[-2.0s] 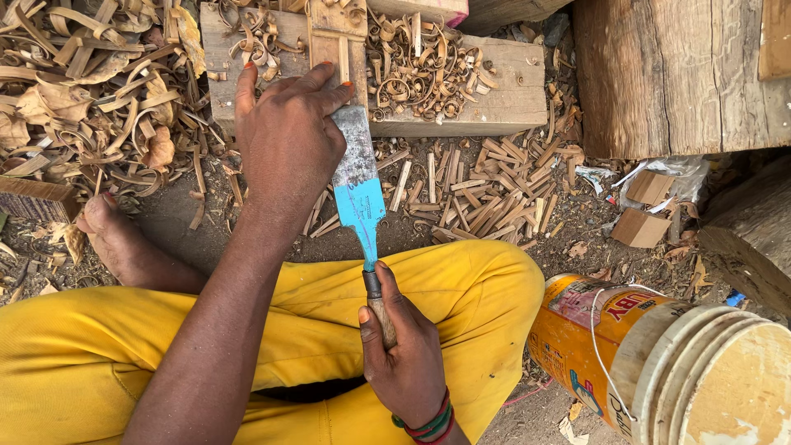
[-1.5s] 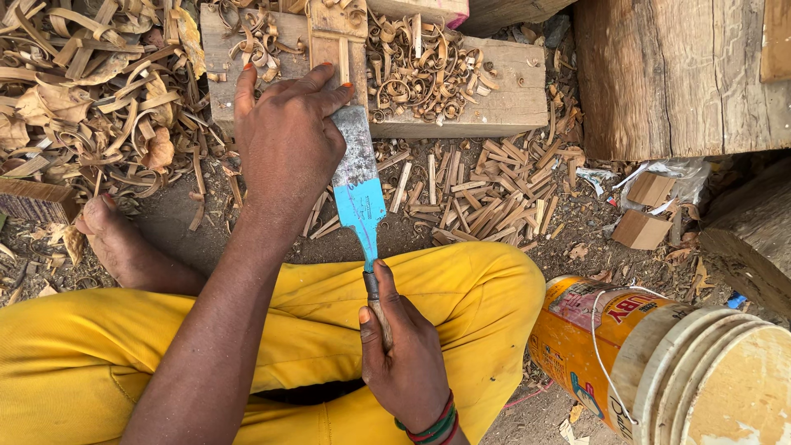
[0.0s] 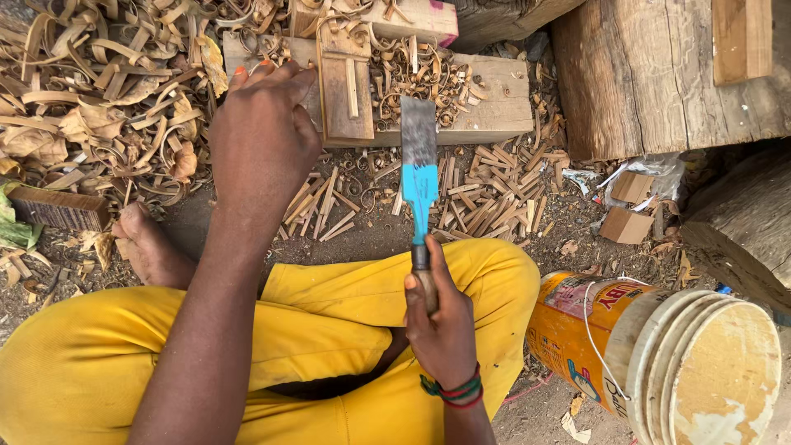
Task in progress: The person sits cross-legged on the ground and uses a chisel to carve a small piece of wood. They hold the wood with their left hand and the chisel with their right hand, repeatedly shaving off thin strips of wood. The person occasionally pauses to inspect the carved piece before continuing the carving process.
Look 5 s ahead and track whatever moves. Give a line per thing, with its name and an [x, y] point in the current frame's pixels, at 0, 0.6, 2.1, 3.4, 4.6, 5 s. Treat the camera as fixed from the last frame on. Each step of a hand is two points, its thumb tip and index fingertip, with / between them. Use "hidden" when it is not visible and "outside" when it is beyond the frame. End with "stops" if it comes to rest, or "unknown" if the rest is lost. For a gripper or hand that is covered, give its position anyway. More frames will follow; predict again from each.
wide blue chisel with wooden handle: [420, 198] [382, 214] [375, 202] [370, 210] [375, 197] [374, 213]
left hand: [284, 112]/[311, 77] [327, 127]/[349, 93] stops
right hand: [409, 279]/[427, 237] [387, 297]/[398, 259] [380, 291]/[391, 245] [377, 295]/[387, 252] [383, 278]/[390, 241] [383, 295]/[391, 260]

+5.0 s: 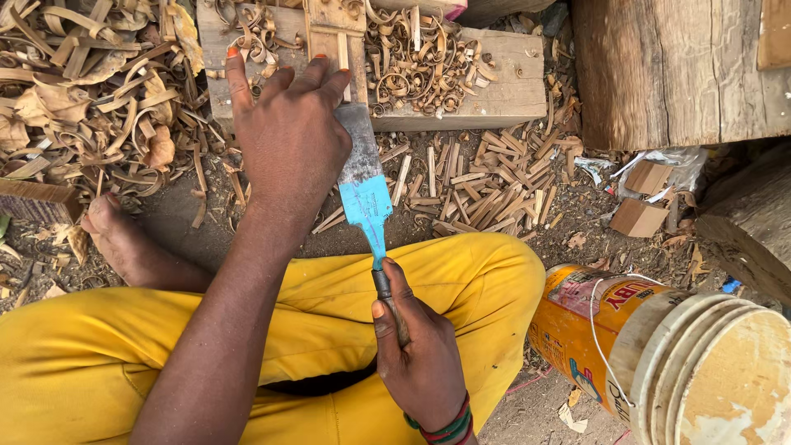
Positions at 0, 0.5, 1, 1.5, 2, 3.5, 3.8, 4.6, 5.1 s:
wide blue chisel with wooden handle: [370, 214] [368, 211] [369, 210] [372, 209] [347, 161] [391, 203] [387, 210] [370, 210] [370, 211]
left hand: [316, 111]/[341, 74] [315, 113]/[340, 75] [314, 113]/[338, 76] [336, 126]/[352, 101] [354, 128]/[356, 99] [335, 109]/[347, 81] [310, 115]/[344, 77] [319, 128]/[342, 76] [317, 125]/[341, 76]
right hand: [377, 304]/[387, 264] [375, 303]/[386, 259] [375, 303]/[386, 258] [375, 302]/[388, 252] [344, 247]/[358, 202] [385, 293]/[403, 245] [383, 297]/[399, 254] [372, 305]/[388, 257] [373, 306]/[388, 259]

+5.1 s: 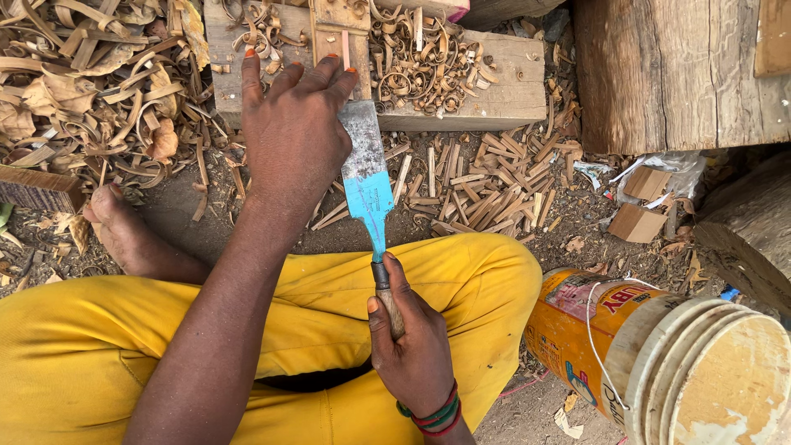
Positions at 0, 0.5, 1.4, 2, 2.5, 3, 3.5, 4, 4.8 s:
wide blue chisel with wooden handle: [372, 209] [371, 210] [374, 208] [374, 208] [374, 212] [374, 209] [373, 209] [378, 207] [354, 215]
small thin wooden strip: [346, 56] [347, 56] [346, 57] [347, 57] [346, 63] [346, 59] [346, 58] [345, 57] [339, 77]
left hand: [321, 123]/[346, 76] [319, 120]/[347, 75] [321, 122]/[346, 76] [320, 122]/[345, 76] [322, 121]/[347, 82] [320, 117]/[347, 78] [322, 119]/[348, 78] [324, 119]/[346, 75] [361, 182]/[357, 150]
right hand: [373, 302]/[388, 256] [373, 302]/[388, 256] [376, 295]/[390, 255] [377, 297]/[391, 255] [379, 302]/[389, 260] [381, 299]/[393, 258] [379, 296]/[392, 257] [387, 294]/[397, 254] [356, 303]/[374, 253]

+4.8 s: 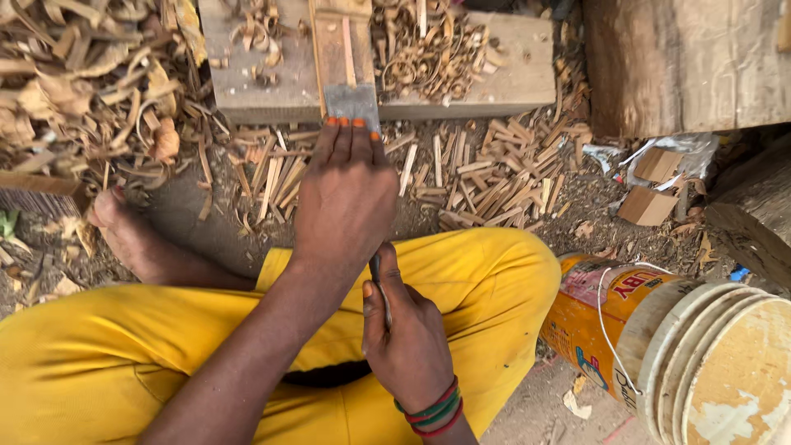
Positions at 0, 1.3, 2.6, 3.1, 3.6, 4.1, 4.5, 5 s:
wide blue chisel with wooden handle: [365, 200] [417, 189] [380, 195] [385, 191] stops
small thin wooden strip: [349, 51] [359, 33] [353, 34] [350, 32] stops
left hand: [372, 166]/[367, 131] [362, 90]/[363, 64] [315, 74]/[351, 61] [317, 85]/[349, 54] [318, 83]/[347, 57] [311, 76]/[345, 59] stops
right hand: [368, 291]/[386, 240] [409, 273]/[424, 233] [384, 291]/[396, 244] [393, 275]/[402, 238] [406, 273]/[411, 240] [408, 266]/[413, 240] [407, 265]/[410, 244] [400, 268]/[404, 231]

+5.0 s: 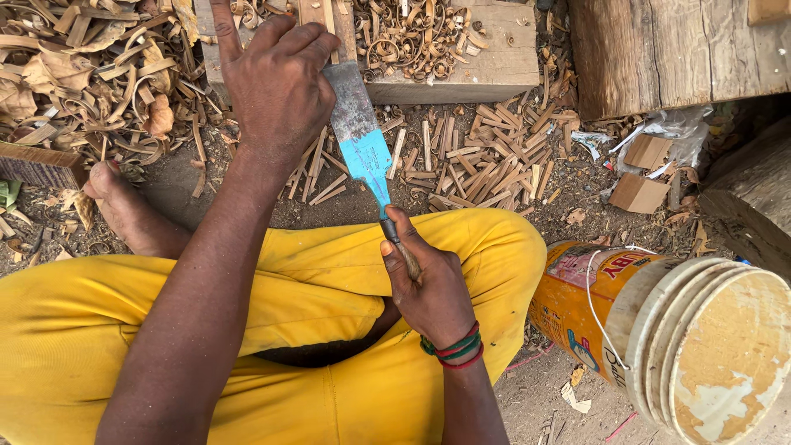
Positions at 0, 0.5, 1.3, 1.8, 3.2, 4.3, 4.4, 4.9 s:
wide blue chisel with wooden handle: [371, 169] [365, 177] [333, 98] [395, 168] [369, 170] [379, 180] [375, 180] [364, 161]
left hand: [296, 65]/[328, 50] [320, 63]/[348, 44] [394, 130]/[422, 132] [290, 67]/[315, 29] [350, 138]/[355, 111] [308, 84]/[332, 45] [312, 86]/[330, 47] [337, 119]/[348, 97]
right hand: [383, 247]/[388, 213] [377, 255]/[384, 213] [342, 206]/[351, 159] [386, 258]/[409, 212] [367, 260]/[381, 206] [384, 268]/[395, 229] [380, 266]/[392, 225] [367, 249]/[378, 199]

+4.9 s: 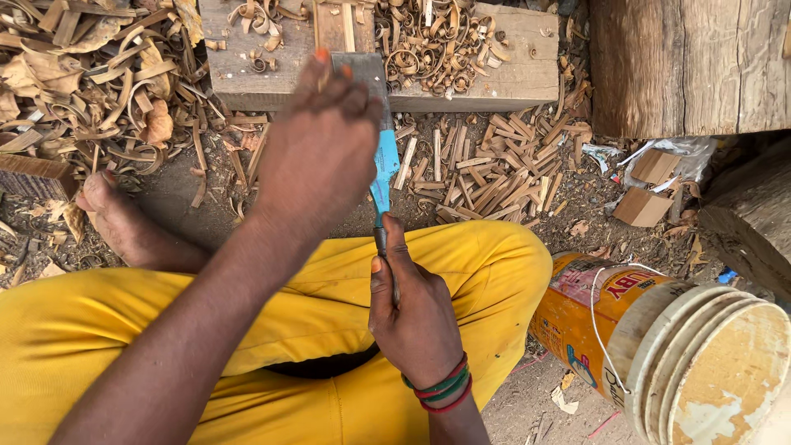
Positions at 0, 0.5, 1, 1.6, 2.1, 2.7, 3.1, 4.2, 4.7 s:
wide blue chisel with wooden handle: [378, 173] [361, 112] [430, 160] [416, 161] [407, 163] [407, 171] [402, 183] [379, 184] [357, 139]
small thin wooden strip: [349, 31] [349, 29] [350, 28] [295, 15] [352, 24] [352, 37] [354, 30] [355, 54] [355, 54]
left hand: [351, 127]/[362, 104] [336, 91]/[360, 48] [357, 89]/[361, 71] [277, 52]/[290, 38] [343, 64]/[349, 47] [340, 83]/[344, 60] [315, 77]/[346, 51] [370, 170]/[370, 140] [348, 121]/[354, 98]
right hand: [379, 267]/[391, 214] [341, 218]/[361, 160] [412, 244]/[434, 201] [403, 250]/[422, 206] [400, 252]/[416, 209] [395, 268]/[416, 218] [400, 281]/[414, 232] [374, 286]/[394, 231] [344, 235]/[363, 177]

